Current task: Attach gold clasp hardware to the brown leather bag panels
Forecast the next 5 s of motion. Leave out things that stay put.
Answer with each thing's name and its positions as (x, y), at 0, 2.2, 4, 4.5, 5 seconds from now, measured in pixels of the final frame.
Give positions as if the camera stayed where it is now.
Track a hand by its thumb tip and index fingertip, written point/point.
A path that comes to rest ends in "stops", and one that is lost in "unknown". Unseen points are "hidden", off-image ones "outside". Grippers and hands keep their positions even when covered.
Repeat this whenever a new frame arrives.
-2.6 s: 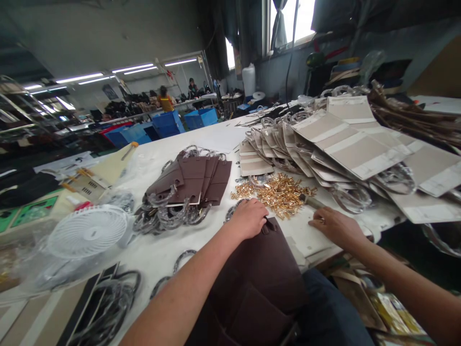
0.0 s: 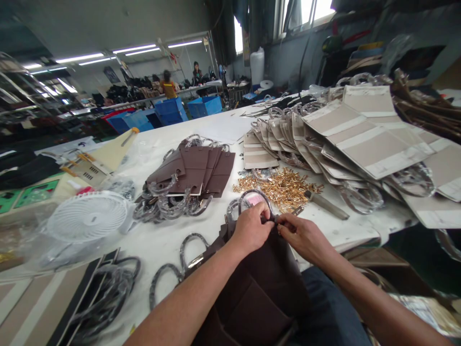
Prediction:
brown leather bag panel with handle: (259, 284) (248, 282) hidden hidden (241, 324)
left hand: (271, 224)/(267, 221) (210, 338)/(217, 289) unknown
right hand: (280, 228)/(277, 228) (240, 186)/(240, 188) unknown

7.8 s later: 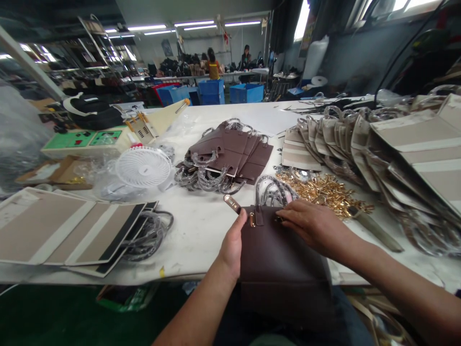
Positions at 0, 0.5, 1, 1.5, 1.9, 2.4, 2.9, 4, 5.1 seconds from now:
brown leather bag panel with handle: (284, 264) (281, 264) (280, 264) (280, 265) (279, 267) (279, 264) (279, 266) outside hidden
small gold clasp: (279, 219) (275, 218) (273, 220) (269, 220) hidden hidden hidden hidden hidden
left hand: (247, 211)/(274, 213) (246, 212)/(269, 212) (246, 212)/(268, 211) (248, 214)/(268, 212) (248, 214)/(268, 212) (248, 214)/(268, 214) (248, 214)/(268, 212) (82, 317)/(190, 217) unknown
right hand: (285, 221)/(277, 217) (281, 222)/(273, 217) (276, 223)/(271, 222) (272, 222)/(271, 223) (271, 225)/(268, 223) (275, 225)/(267, 221) (270, 226)/(268, 224) outside/(221, 281) (299, 178)/(295, 178)

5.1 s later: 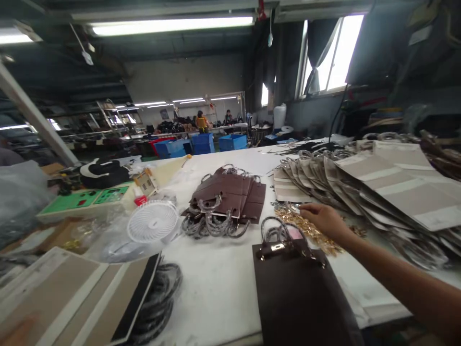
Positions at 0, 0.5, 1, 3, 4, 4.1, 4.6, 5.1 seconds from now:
small gold clasp: hidden hidden (295, 207) (304, 305) (303, 279) (303, 280) (301, 278) (281, 253)
right hand: (300, 212)/(297, 212) (282, 217)/(280, 218) (295, 207)/(292, 209) (315, 312)/(306, 297) (306, 284)/(303, 279) (306, 285)/(303, 282) (302, 284)/(300, 281) (281, 256)/(281, 255)

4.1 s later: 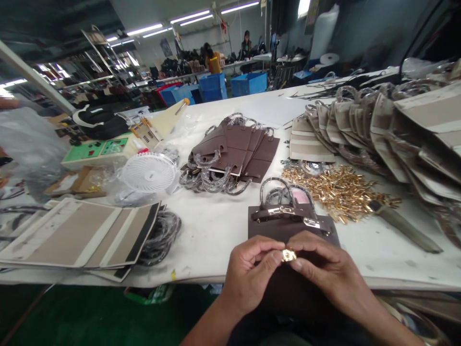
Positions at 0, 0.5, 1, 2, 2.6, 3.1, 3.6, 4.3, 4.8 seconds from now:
brown leather bag panel with handle: (83, 232) (83, 232) (83, 232) (297, 258) (304, 261) (304, 261) (305, 263) (310, 262) (311, 263)
small gold clasp: (289, 255) (287, 251) (269, 222) (299, 215) (294, 216) (298, 212) (292, 214) (290, 215) hidden
left hand: (280, 254)/(287, 249) (281, 244)/(286, 252) (263, 225)/(242, 207) (256, 206)/(289, 217) (260, 207)/(287, 209) (255, 204)/(286, 208) (257, 206)/(286, 208) stops
right hand: (291, 260)/(289, 256) (287, 258)/(286, 254) (268, 226)/(270, 224) (303, 218)/(293, 214) (298, 216)/(289, 212) (304, 214)/(295, 210) (300, 216)/(291, 212) (297, 216)/(287, 213) (295, 219)/(287, 217)

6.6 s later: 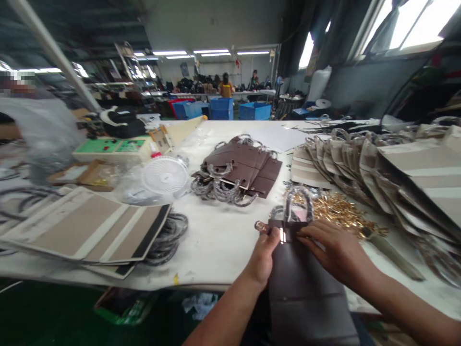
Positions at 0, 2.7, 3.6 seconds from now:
brown leather bag panel with handle: (306, 284) (96, 221) (96, 221)
right hand: (304, 238)/(300, 238) (290, 192)/(286, 193) (314, 256)/(311, 254)

